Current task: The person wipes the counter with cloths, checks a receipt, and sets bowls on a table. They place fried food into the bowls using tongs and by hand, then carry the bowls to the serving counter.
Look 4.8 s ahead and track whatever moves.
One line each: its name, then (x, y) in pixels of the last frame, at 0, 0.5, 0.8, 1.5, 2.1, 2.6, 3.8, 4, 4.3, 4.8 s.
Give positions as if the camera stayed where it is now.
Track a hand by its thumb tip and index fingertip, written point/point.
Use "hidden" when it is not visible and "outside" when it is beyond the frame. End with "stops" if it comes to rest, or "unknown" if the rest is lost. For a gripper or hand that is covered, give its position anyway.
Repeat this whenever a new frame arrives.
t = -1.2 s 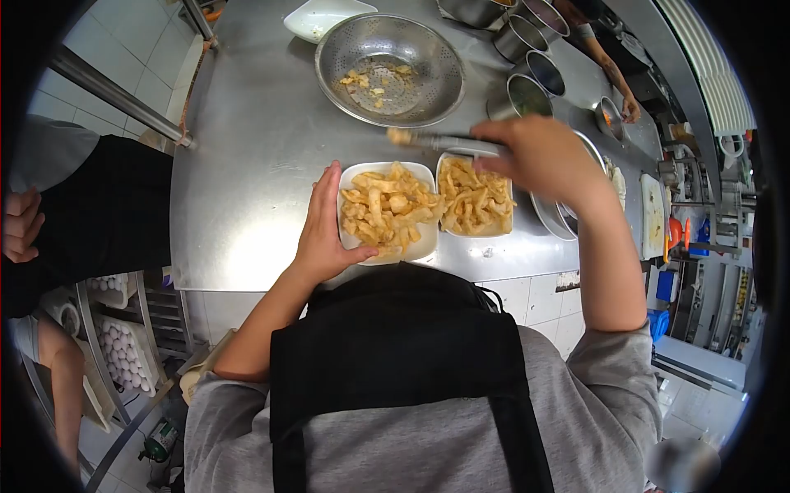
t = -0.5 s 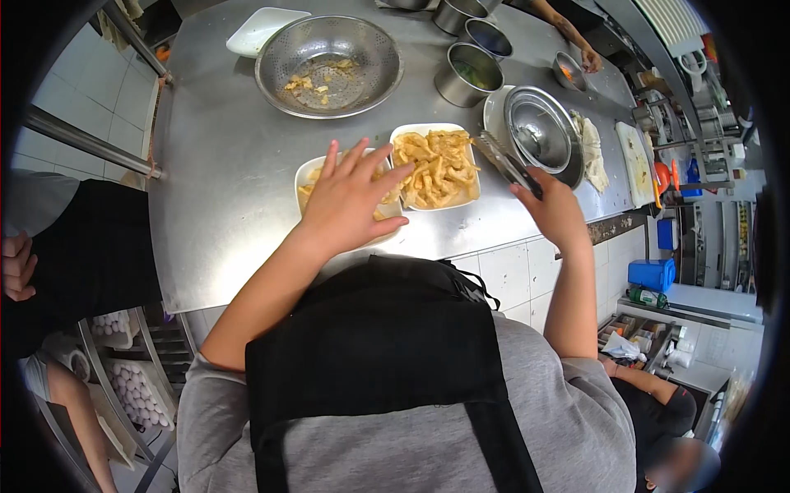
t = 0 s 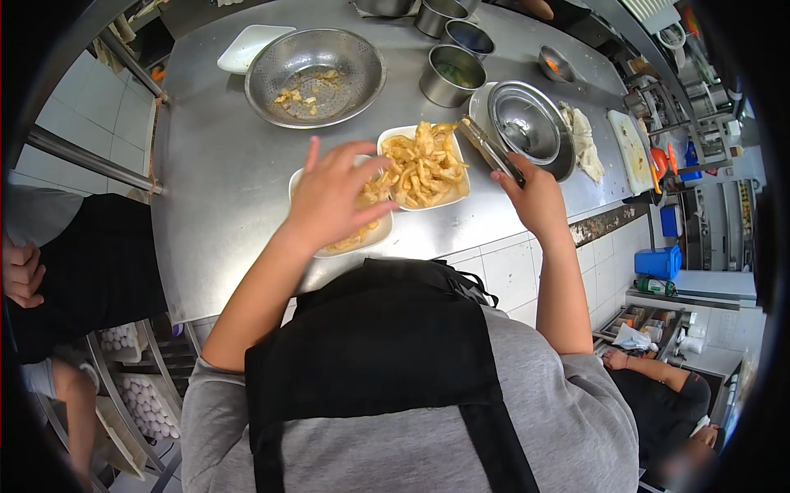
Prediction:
metal tongs: (494, 153) (414, 191) (437, 169) (469, 135) (333, 73) (354, 75) stops
white square bowl of fried food: (343, 210) (343, 210) (343, 210) (343, 210) (343, 210) (338, 202) (313, 212) (313, 212) (313, 212) (319, 207)
white square bowl of fried strips: (423, 166) (423, 166) (423, 166) (423, 166) (423, 166) (421, 166) (422, 169) (420, 168) (421, 167) (432, 183)
left hand: (385, 200)/(380, 165) (305, 190)/(290, 143) (348, 215)/(335, 165) (356, 209)/(333, 147) (282, 209)/(265, 176) (312, 238)/(295, 202) (374, 188)/(366, 184) (373, 194)/(365, 185) (265, 161)/(258, 132) (281, 235)/(288, 216)
right hand: (495, 171)/(511, 155) (431, 214)/(446, 182) (446, 201)/(460, 175) (480, 158)/(496, 146) (360, 90)/(367, 73) (417, 122)/(414, 114) (462, 198)/(459, 189) (453, 192)/(447, 183) (451, 191)/(445, 183) (463, 202)/(454, 196)

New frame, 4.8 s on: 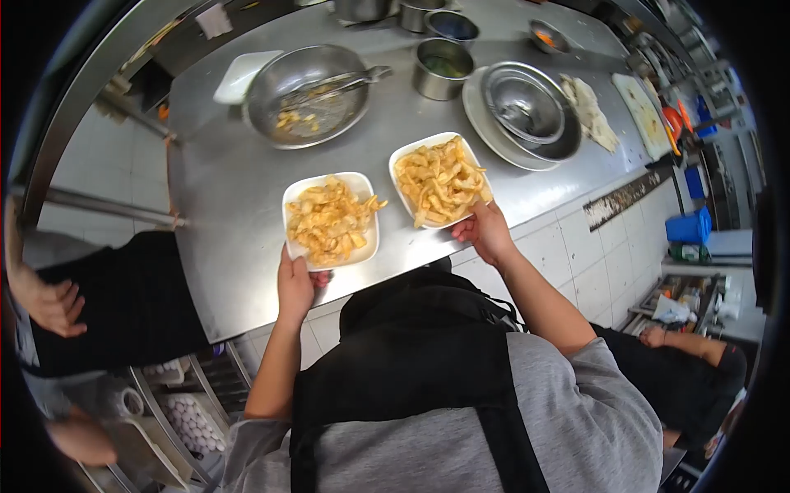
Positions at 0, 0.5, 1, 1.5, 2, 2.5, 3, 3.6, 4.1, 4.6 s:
white square bowl of fried food: (331, 222) (535, 265) (652, 369) (702, 328) (711, 294) (712, 259) (711, 256) (699, 265) (702, 274) (702, 274)
white square bowl of fried strips: (441, 180) (590, 275) (638, 382) (661, 372) (690, 321) (692, 294) (698, 284) (694, 291) stops
left hand: (300, 252)/(305, 233) (481, 274)/(485, 256) (650, 360)/(648, 347) (700, 321)/(697, 317) (711, 285)/(706, 285) (710, 248)/(708, 250) (711, 246)/(708, 248) (699, 255)/(696, 256) (705, 263)/(702, 264) (706, 299)/(706, 304)
right hand: (472, 196)/(463, 190) (604, 306)/(600, 291) (641, 392)/(641, 383) (659, 387)/(658, 381) (688, 334)/(687, 329) (691, 303)/(690, 299) (697, 289)/(696, 287) (694, 291)/(692, 290) (698, 290)/(693, 289) (688, 316)/(684, 316)

